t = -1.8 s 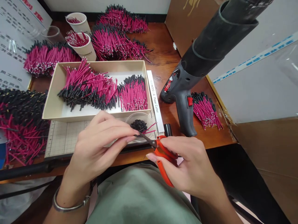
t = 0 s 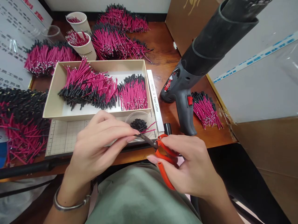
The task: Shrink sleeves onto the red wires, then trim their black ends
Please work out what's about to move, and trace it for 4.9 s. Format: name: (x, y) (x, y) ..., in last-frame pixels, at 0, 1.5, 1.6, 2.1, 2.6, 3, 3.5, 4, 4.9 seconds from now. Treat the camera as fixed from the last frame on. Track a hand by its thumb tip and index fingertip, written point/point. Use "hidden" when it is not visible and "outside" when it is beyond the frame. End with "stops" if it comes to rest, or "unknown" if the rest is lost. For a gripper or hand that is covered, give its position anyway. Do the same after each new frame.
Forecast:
right hand: (149, 151)/(177, 162) (150, 151)/(178, 163) (150, 151)/(178, 164) (150, 150)/(177, 164) (150, 152)/(177, 163) (149, 150)/(176, 163) (147, 153)/(171, 160) (148, 152)/(176, 162) (148, 152)/(176, 164)

